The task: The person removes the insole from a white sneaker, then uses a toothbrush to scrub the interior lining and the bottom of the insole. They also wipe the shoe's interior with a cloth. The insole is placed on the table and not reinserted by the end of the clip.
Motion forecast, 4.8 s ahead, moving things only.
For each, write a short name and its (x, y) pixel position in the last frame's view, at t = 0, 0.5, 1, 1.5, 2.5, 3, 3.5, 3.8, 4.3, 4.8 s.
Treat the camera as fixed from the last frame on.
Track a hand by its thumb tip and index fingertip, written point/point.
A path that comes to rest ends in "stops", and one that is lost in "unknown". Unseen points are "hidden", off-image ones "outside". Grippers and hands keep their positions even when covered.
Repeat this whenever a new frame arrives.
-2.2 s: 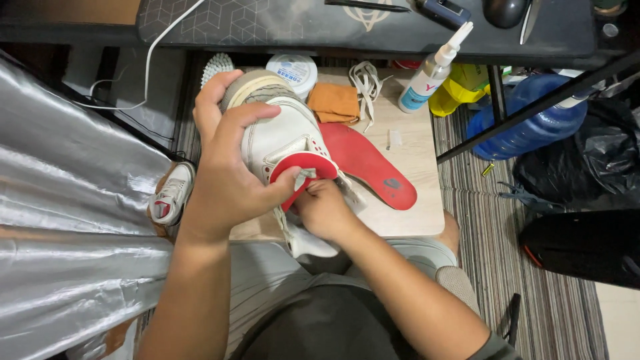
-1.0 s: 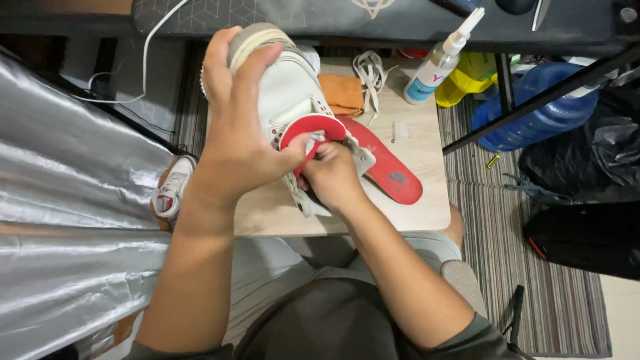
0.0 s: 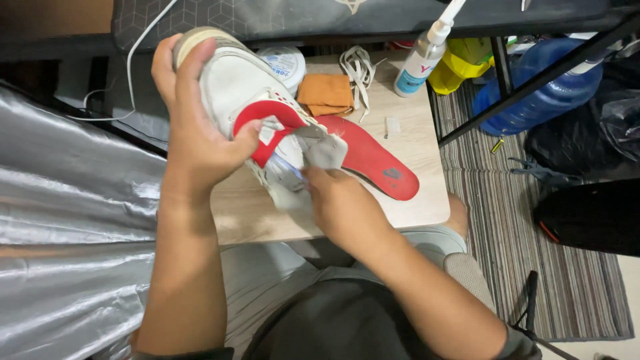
white sneaker with red tongue lining: (260, 115) (256, 116) (264, 116) (300, 179) (302, 192) (308, 194) (308, 196) (307, 197) (305, 199) (303, 203)
blue toothbrush: (295, 172) (301, 184) (302, 159) (316, 207) (329, 206) (337, 209) (335, 209) (336, 211) (337, 216) (342, 221)
left hand: (253, 123)/(212, 45) (240, 115)/(198, 43) (244, 106)/(220, 35) (276, 141)/(286, 104) (272, 161)/(266, 134) (276, 165)/(268, 138) (272, 169)/(269, 140) (269, 169)/(267, 142) (269, 175)/(275, 152) (300, 178)/(280, 186)
right hand: (314, 187)/(302, 173) (330, 198)/(320, 200) (332, 184)/(323, 176) (350, 235)/(339, 230) (350, 229)/(355, 228) (354, 226)/(366, 223) (345, 226)/(354, 219) (345, 225)/(360, 226) (351, 236)/(359, 230) (366, 230)/(370, 235)

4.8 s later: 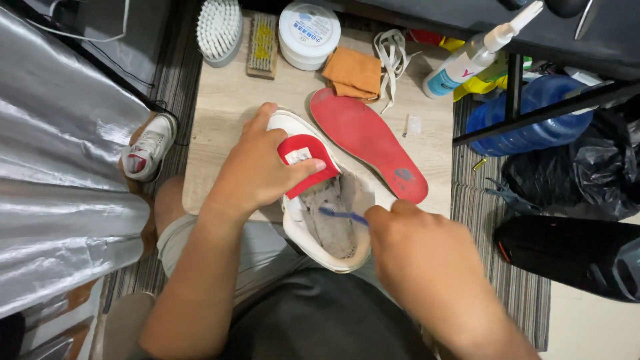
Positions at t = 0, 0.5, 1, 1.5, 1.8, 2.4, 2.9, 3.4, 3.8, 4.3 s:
blue toothbrush: (358, 218) (337, 214) (357, 205) (364, 234) (374, 241) (354, 224) (329, 213) (330, 195) (345, 202) (364, 217)
left hand: (322, 163)/(294, 166) (321, 160)/(289, 165) (302, 141)/(283, 145) (293, 124)/(276, 134) (292, 123)/(275, 135) (291, 128)/(281, 125) (298, 137)/(285, 135) (300, 140)/(284, 135) (301, 139)/(283, 132) (303, 143)/(273, 119)
right hand: (383, 233)/(385, 239) (369, 243)/(362, 236) (379, 234)/(378, 232) (389, 260)/(386, 250) (401, 275)/(400, 254) (383, 257)/(378, 252) (358, 248)/(349, 235) (362, 234)/(348, 212) (375, 236)/(365, 217) (385, 241)/(394, 245)

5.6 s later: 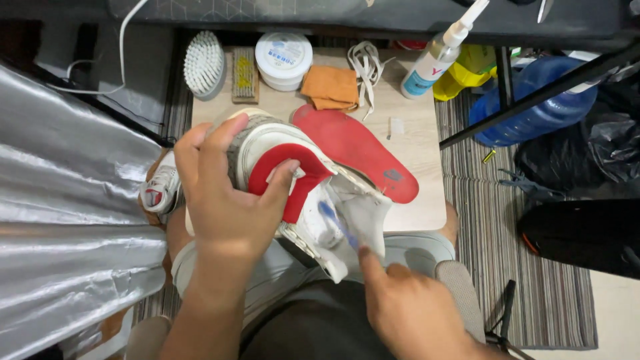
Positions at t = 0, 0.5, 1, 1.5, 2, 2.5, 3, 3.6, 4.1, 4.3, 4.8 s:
white sneaker with red tongue lining: (300, 188) (296, 186) (294, 188) (292, 190) (292, 190) (286, 178) (279, 175) (267, 172) (264, 165) (256, 163) (252, 166)
blue toothbrush: (347, 234) (338, 226) (331, 235) (335, 245) (337, 234) (340, 219) (334, 214) (311, 225) (298, 219) (310, 193) (296, 212)
left hand: (291, 163)/(242, 120) (289, 165)/(238, 122) (286, 166)/(236, 123) (283, 165)/(232, 124) (286, 168)/(234, 126) (293, 163)/(237, 120) (288, 172)/(232, 121) (275, 169)/(205, 118) (254, 149)/(192, 100) (246, 145)/(184, 95) (241, 146)/(177, 96)
right hand: (374, 283)/(366, 249) (364, 267)/(357, 238) (363, 272)/(354, 249) (359, 269)/(350, 251) (364, 262)/(355, 240) (367, 257)/(358, 231) (371, 261)/(349, 220) (335, 258)/(324, 225) (320, 253)/(311, 220) (333, 230)/(317, 192) (332, 245)/(310, 211)

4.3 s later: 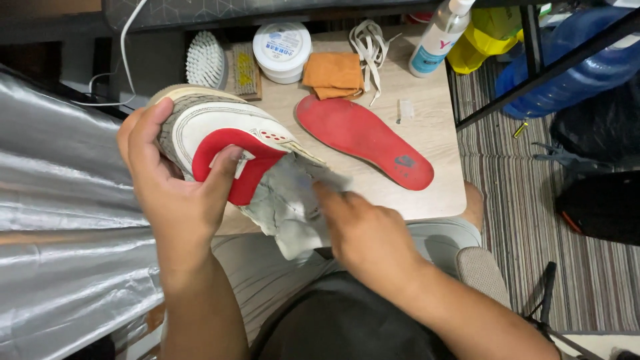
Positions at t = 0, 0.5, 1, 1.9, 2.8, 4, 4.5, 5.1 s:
white sneaker with red tongue lining: (245, 163) (241, 166) (245, 165) (257, 163) (257, 161) (272, 156) (275, 157) (286, 162)
blue toothbrush: (311, 187) (298, 207) (318, 208) (301, 210) (291, 199) (328, 168) (334, 197) (348, 204)
left hand: (233, 146)/(165, 102) (228, 148)/(161, 103) (232, 149)/(163, 103) (262, 150)/(195, 99) (256, 148)/(195, 96) (263, 131)/(203, 75) (275, 135)/(216, 78) (306, 157)/(237, 93)
right hand: (337, 223)/(318, 186) (336, 238)/(313, 205) (346, 236)/(336, 207) (322, 239)/(310, 205) (316, 233)/(296, 195) (341, 197)/(337, 160) (371, 245)/(349, 197) (380, 250)/(363, 209)

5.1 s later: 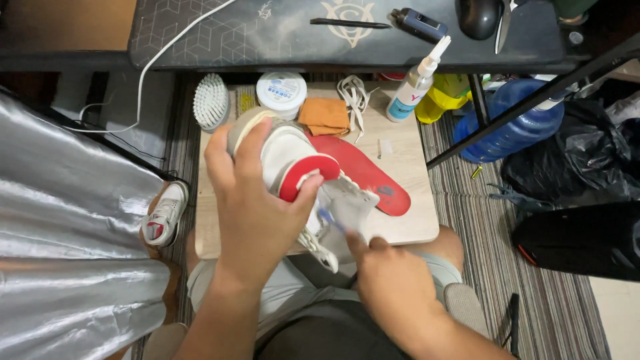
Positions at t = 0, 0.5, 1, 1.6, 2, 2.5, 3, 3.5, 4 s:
white sneaker with red tongue lining: (300, 182) (315, 196) (318, 209) (311, 213) (289, 208) (288, 201) (310, 211) (303, 200) (294, 199)
blue toothbrush: (340, 228) (344, 237) (351, 244) (344, 262) (336, 259) (337, 240) (352, 246) (338, 255) (345, 249)
left hand: (315, 179)/(266, 125) (335, 195)/(265, 139) (343, 225)/(255, 181) (335, 231)/(244, 188) (306, 226)/(206, 172) (302, 215)/(204, 162) (333, 230)/(242, 187) (328, 217)/(236, 170) (319, 212)/(227, 166)
right hand: (370, 270)/(353, 232) (370, 282)/(358, 242) (370, 288)/(360, 248) (369, 302)/(354, 265) (366, 289)/(349, 264) (360, 287)/(348, 244) (376, 264)/(352, 239) (330, 257)/(328, 253) (332, 252)/(328, 241)

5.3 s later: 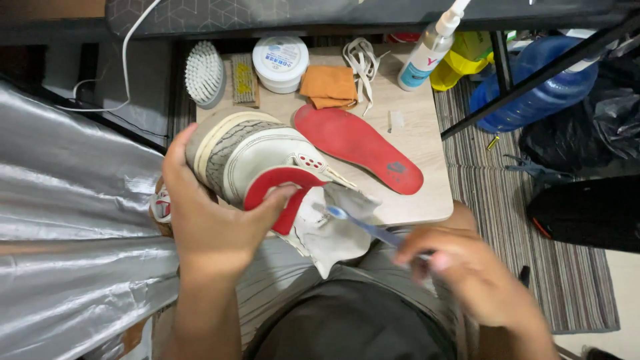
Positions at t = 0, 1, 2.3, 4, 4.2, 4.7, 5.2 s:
white sneaker with red tongue lining: (270, 180) (228, 180) (195, 185) (264, 200) (256, 199) (260, 193) (261, 195)
blue toothbrush: (380, 233) (320, 190) (338, 162) (357, 142) (340, 135) (367, 83) (364, 47)
left hand: (291, 188)/(192, 128) (237, 205)/(159, 114) (197, 223)/(111, 129) (222, 269)/(219, 283) (214, 273)/(211, 281) (212, 266)/(208, 274) (212, 262)/(210, 271)
right hand: (435, 257)/(403, 265) (327, 199)/(329, 214) (337, 168)/(326, 172) (377, 143)/(366, 152) (368, 147)/(357, 144) (373, 98)/(367, 113) (366, 85)/(358, 106)

